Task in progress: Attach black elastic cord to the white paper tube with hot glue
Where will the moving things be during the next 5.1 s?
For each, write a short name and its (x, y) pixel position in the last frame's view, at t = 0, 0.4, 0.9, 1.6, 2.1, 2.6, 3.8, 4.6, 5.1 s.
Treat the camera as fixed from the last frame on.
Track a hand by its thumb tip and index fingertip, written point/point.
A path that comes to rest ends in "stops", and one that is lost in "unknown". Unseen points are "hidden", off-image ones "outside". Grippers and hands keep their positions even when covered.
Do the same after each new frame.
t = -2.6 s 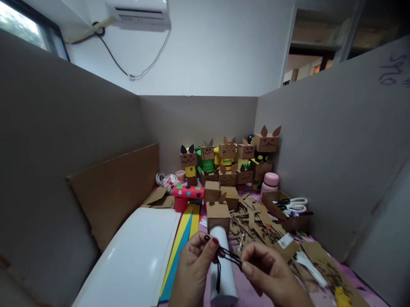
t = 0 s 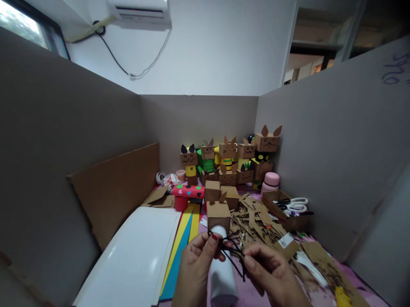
bunch of black elastic cord: (229, 250) (228, 251) (232, 259) (240, 254) (232, 252) (235, 255) (237, 258) (241, 260) (231, 252)
left hand: (221, 231)/(225, 241) (223, 234)/(226, 246) (232, 240)/(235, 257) (230, 238)/(236, 245) (226, 236)/(231, 245) (227, 237)/(230, 245) (237, 245)/(236, 256) (235, 245)/(234, 256) (227, 236)/(226, 248)
right hand: (244, 257)/(243, 266) (241, 258)/(238, 264) (238, 260)/(236, 243) (253, 238)/(249, 243) (235, 257)/(234, 245) (235, 253)/(234, 256) (239, 245)/(234, 248) (237, 251)/(235, 261) (245, 240)/(238, 247)

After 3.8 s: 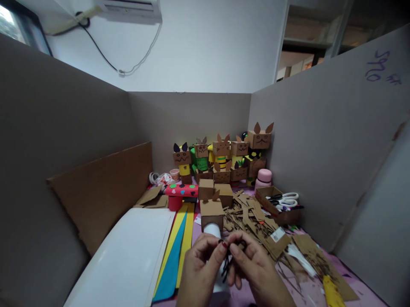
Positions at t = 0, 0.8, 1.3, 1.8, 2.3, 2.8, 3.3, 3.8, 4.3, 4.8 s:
bunch of black elastic cord: (228, 257) (232, 258) (222, 251) (222, 256) (235, 256) (235, 262) (227, 253) (223, 254) (225, 261) (226, 255)
left hand: (228, 244)/(227, 255) (226, 244)/(225, 255) (218, 235)/(217, 247) (218, 238)/(217, 251) (232, 247)/(232, 263) (232, 250)/(232, 261) (226, 239)/(225, 250) (221, 236)/(218, 242) (226, 240)/(224, 247) (224, 237)/(226, 237)
right hand: (230, 243)/(226, 246) (228, 250)/(227, 259) (235, 238)/(229, 246) (238, 235)/(230, 240) (231, 250)/(223, 230) (235, 250)/(219, 232) (233, 242)/(226, 226) (233, 245)/(228, 230) (243, 236)/(233, 229) (240, 235)/(239, 240)

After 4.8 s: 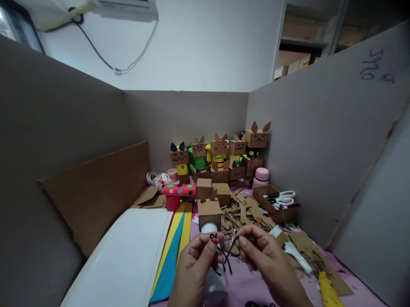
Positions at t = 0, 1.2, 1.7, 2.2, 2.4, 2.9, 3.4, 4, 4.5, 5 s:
bunch of black elastic cord: (222, 255) (230, 267) (232, 264) (232, 263) (233, 265) (237, 272) (242, 275) (238, 269) (205, 249) (234, 252)
left hand: (221, 237)/(222, 237) (232, 251)/(238, 253) (232, 251)/(234, 244) (229, 247)/(229, 255) (228, 247)/(231, 255) (233, 254)/(229, 268) (238, 265)/(234, 273) (241, 258)/(235, 263) (206, 233)/(201, 242) (235, 253)/(237, 260)
right hand: (236, 235)/(236, 240) (229, 252)/(224, 261) (233, 250)/(231, 256) (233, 252)/(233, 254) (234, 251)/(229, 246) (233, 255)/(228, 251) (237, 256)/(231, 260) (234, 251)/(232, 258) (243, 238)/(240, 243) (238, 260)/(230, 247)

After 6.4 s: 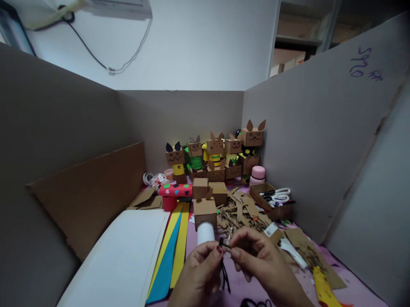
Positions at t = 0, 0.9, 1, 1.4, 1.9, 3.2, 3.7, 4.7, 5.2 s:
bunch of black elastic cord: (224, 263) (226, 261) (226, 261) (231, 265) (211, 246) (234, 266) (245, 275) (229, 266) (228, 262)
left hand: (225, 247)/(223, 255) (224, 244)/(221, 252) (225, 246)/(221, 254) (231, 252)/(227, 260) (209, 234)/(209, 235) (235, 253)/(232, 262) (247, 276)/(248, 291) (226, 253)/(226, 254) (228, 249)/(228, 253)
right hand: (229, 250)/(230, 251) (231, 250)/(236, 262) (231, 249)/(236, 262) (244, 236)/(239, 244) (268, 223)/(263, 223) (244, 256)/(243, 267) (235, 251)/(238, 260) (231, 244)/(233, 254) (236, 242)/(239, 249)

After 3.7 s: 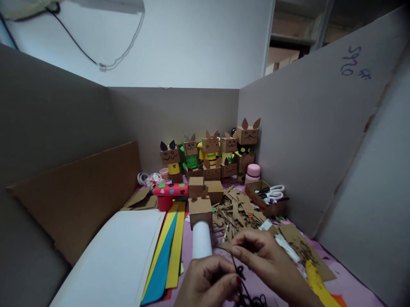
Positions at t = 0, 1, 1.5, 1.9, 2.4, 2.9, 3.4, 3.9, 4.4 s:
bunch of black elastic cord: (239, 274) (223, 265) (222, 262) (227, 260) (225, 260) (229, 266) (227, 264) (227, 266) (224, 259)
left hand: (241, 275)/(242, 289) (220, 252)/(220, 253) (222, 249)/(223, 252) (229, 253)/(227, 261) (221, 248)/(220, 254) (227, 256)/(224, 263) (226, 256)/(225, 259) (226, 255)/(223, 262) (224, 247)/(222, 257)
right hand: (230, 250)/(233, 258) (225, 244)/(228, 253) (231, 241)/(234, 248) (235, 236)/(237, 243) (244, 231)/(243, 238) (241, 229)/(241, 235) (241, 232)/(243, 240) (240, 238)/(242, 249) (235, 245)/(238, 258)

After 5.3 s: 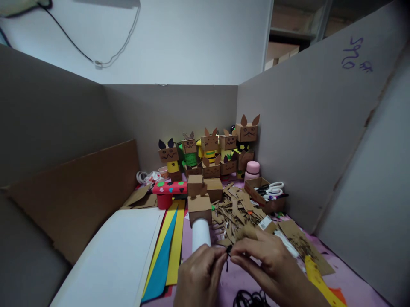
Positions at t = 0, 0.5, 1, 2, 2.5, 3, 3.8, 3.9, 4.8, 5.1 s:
bunch of black elastic cord: (228, 254) (242, 274) (224, 253) (220, 253) (222, 246) (221, 248) (217, 251) (218, 253) (218, 261) (219, 258)
left hand: (227, 256)/(234, 259) (242, 273)/(249, 287) (222, 249)/(220, 262) (220, 245)/(222, 250) (224, 247)/(222, 240) (223, 249)/(222, 250) (214, 239)/(212, 242) (213, 241)/(212, 242) (221, 247)/(220, 252) (223, 244)/(223, 254)
right hand: (231, 256)/(232, 267) (230, 247)/(234, 258) (227, 247)/(232, 259) (223, 234)/(223, 248) (221, 243)/(227, 251) (221, 245)/(227, 254) (222, 239)/(230, 250) (224, 239)/(230, 249) (220, 270)/(212, 280) (224, 261)/(220, 270)

